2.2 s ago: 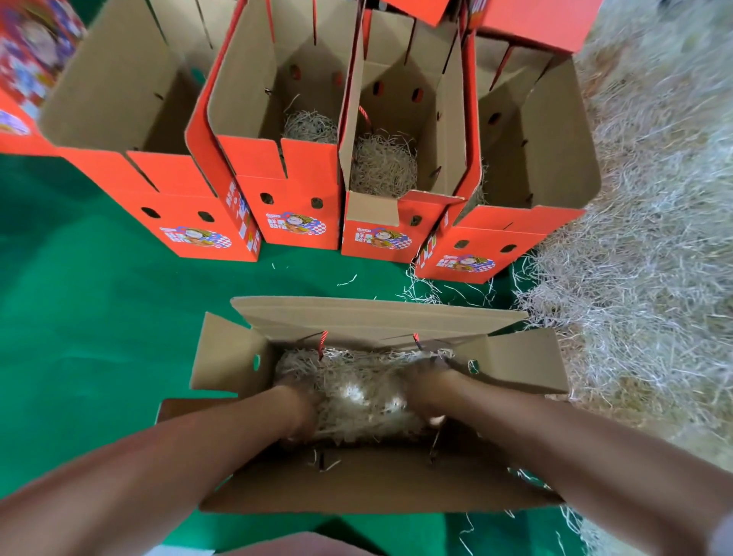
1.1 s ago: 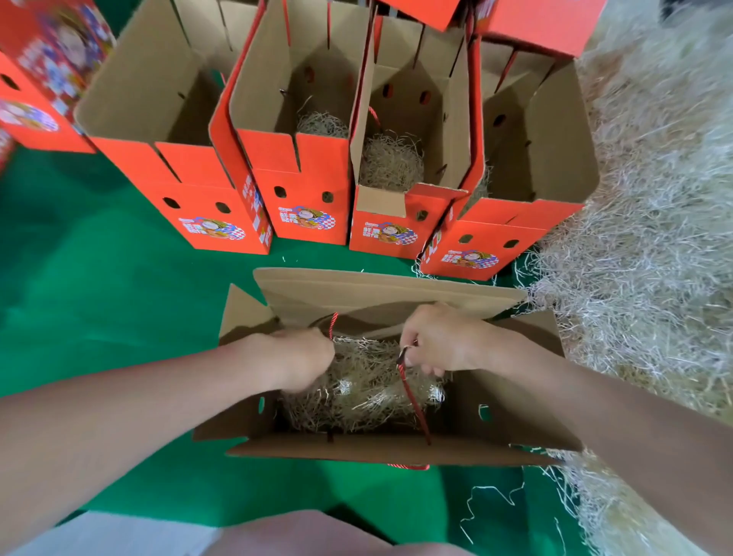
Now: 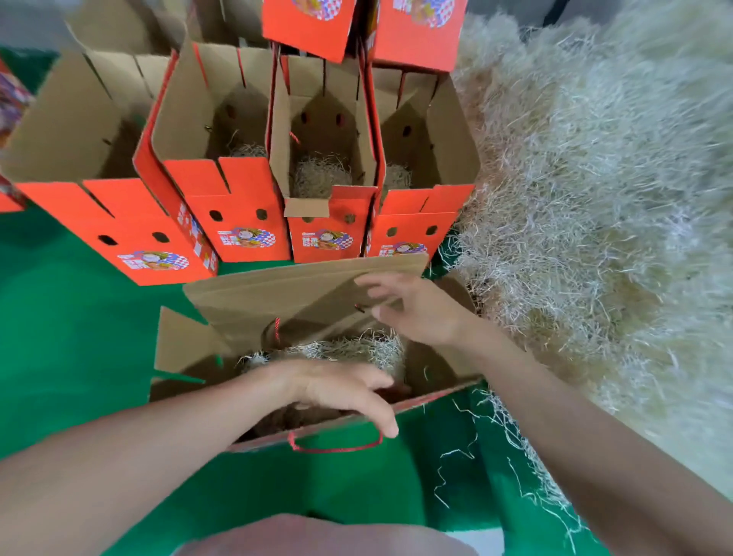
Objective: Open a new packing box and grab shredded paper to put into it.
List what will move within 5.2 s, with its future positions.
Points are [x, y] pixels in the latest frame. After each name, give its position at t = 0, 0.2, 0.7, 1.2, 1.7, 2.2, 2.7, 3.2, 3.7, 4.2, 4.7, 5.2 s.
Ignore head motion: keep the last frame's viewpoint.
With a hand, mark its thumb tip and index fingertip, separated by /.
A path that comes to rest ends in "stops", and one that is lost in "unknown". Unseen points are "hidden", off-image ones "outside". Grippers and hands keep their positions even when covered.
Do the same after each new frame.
red cardboard fruit box: [321, 355] [298, 353] [280, 347] [262, 342] [341, 363] stops
clump of shredded paper: [338, 353] [338, 353] [338, 353] [338, 353] [338, 353] [330, 387] [328, 372] [326, 364] [321, 363] [316, 365] [308, 356] [318, 359]
left hand: [398, 436]/[397, 397] [370, 378]/[366, 380] unknown
right hand: [373, 310]/[352, 279] [355, 278]/[335, 250] unknown

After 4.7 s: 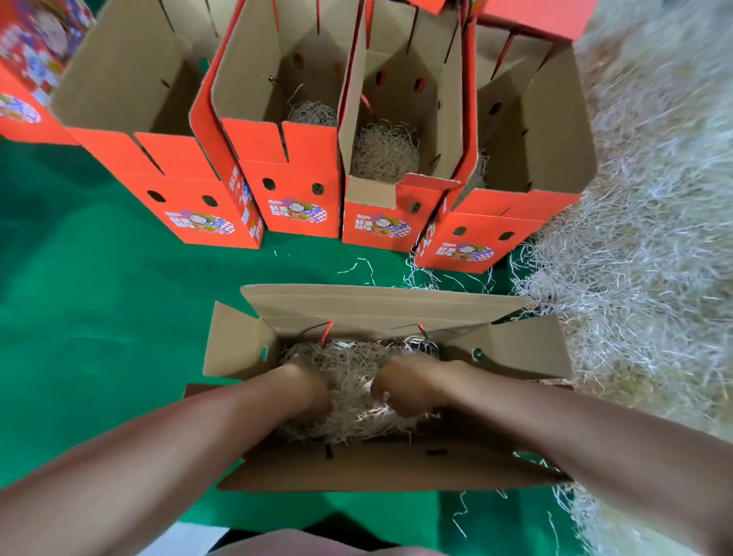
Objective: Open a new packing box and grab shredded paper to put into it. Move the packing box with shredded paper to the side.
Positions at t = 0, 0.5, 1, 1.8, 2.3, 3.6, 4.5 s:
red cardboard fruit box: [384, 392] [384, 392] [386, 383] [267, 324] [235, 273] outside outside
clump of shredded paper: [357, 390] [375, 414] hidden hidden hidden hidden hidden
left hand: [312, 400]/[319, 393] [326, 389]/[330, 386] [329, 347]/[317, 351] [198, 299]/[140, 241] [192, 319]/[157, 282] outside outside
right hand: [393, 392]/[363, 390] [430, 388]/[423, 390] [424, 328]/[416, 307] [325, 261]/[344, 275] [357, 238]/[350, 241] outside outside

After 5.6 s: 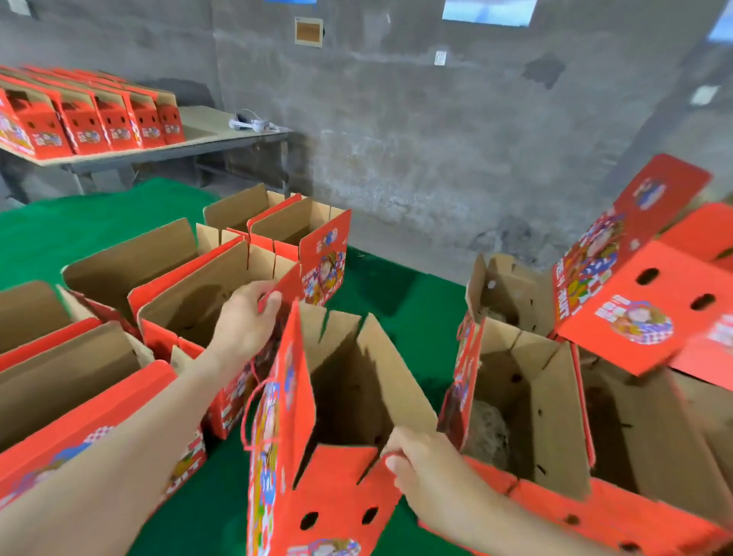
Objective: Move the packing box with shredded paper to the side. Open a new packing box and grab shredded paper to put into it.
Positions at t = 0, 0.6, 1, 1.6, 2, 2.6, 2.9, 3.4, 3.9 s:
red cardboard fruit box: [338, 441] outside outside outside outside stops
left hand: [275, 291]/[273, 281] outside outside outside unknown
right hand: [386, 448]/[382, 455] outside outside outside unknown

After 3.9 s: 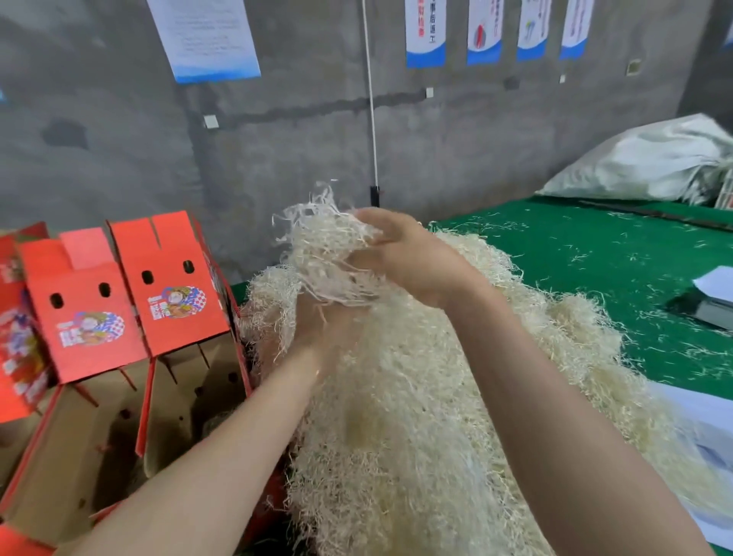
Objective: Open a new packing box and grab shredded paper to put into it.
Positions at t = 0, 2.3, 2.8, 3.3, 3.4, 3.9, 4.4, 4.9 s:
clump of shredded paper: [330, 252] [316, 322] [218, 301] [72, 270] [28, 285] outside outside outside
left hand: [346, 281]/[353, 298] [314, 337]/[314, 327] unknown

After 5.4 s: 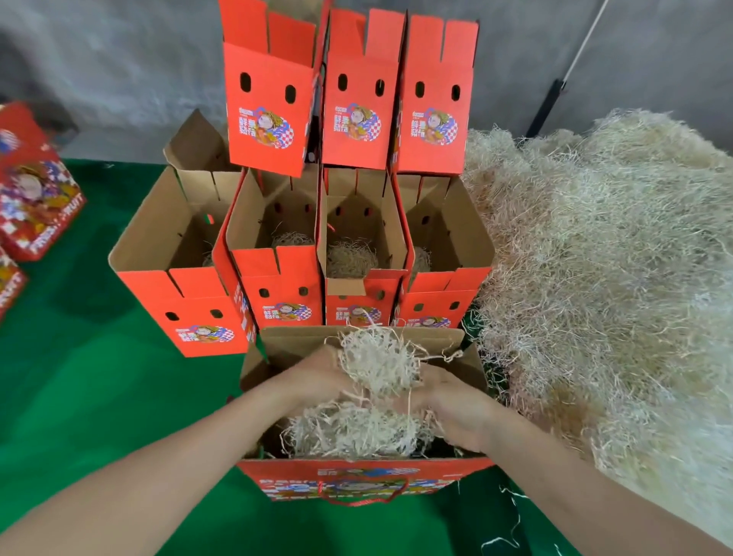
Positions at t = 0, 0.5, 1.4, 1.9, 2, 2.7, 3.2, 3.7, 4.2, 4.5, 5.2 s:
clump of shredded paper: [366, 399] [365, 411] [378, 400] [378, 400] [373, 403] [361, 397] [363, 398] [357, 419] [357, 412] [365, 417] [353, 439]
left hand: [368, 402]/[356, 371] [359, 427]/[351, 415] [323, 424]/[322, 404] [367, 419]/[349, 391] [341, 405]/[332, 390] [324, 393]/[314, 376] [336, 405]/[330, 388] [331, 434]/[307, 405] [294, 383]/[302, 381] [321, 387]/[317, 393] [301, 405]/[300, 412]
right hand: [385, 414]/[390, 370] [375, 406]/[393, 357] [420, 377]/[429, 371] [400, 382]/[396, 374] [394, 387]/[393, 376] [419, 421]/[411, 391] [430, 403]/[421, 383] [402, 419]/[413, 397] [439, 421]/[426, 419] [391, 425]/[387, 368] [395, 421]/[404, 432]

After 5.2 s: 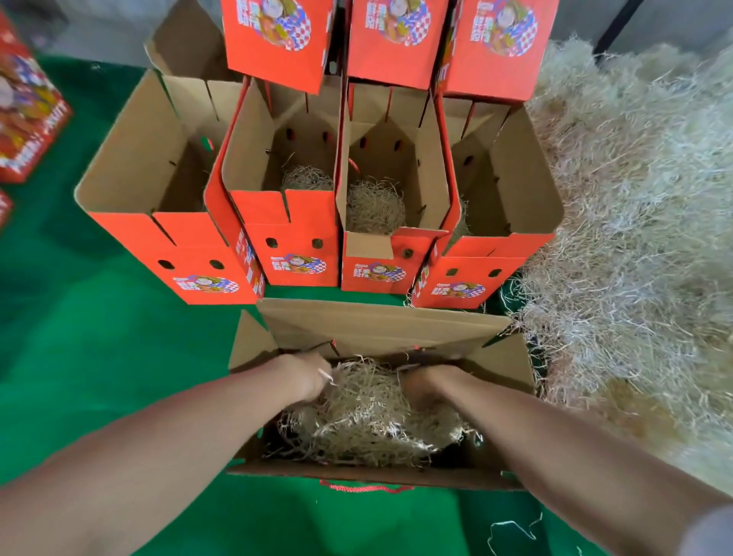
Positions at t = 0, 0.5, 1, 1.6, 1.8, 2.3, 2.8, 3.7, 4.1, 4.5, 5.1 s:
left hand: [312, 375]/[310, 379] [336, 426]/[358, 414] [323, 424]/[336, 411] [298, 431]/[312, 423] [287, 431]/[295, 409] [301, 414]/[315, 394] [294, 447]/[308, 445] [332, 433]/[368, 414] [337, 400]/[333, 399] [318, 395]/[319, 399] [340, 408]/[311, 421]
right hand: [415, 399]/[423, 410] [427, 388]/[398, 374] [418, 438]/[379, 415] [422, 445]/[399, 432] [442, 446]/[442, 440] [415, 416]/[389, 411] [418, 446]/[386, 438] [444, 452]/[428, 437] [404, 411]/[390, 407] [411, 406]/[403, 407] [398, 411]/[397, 422]

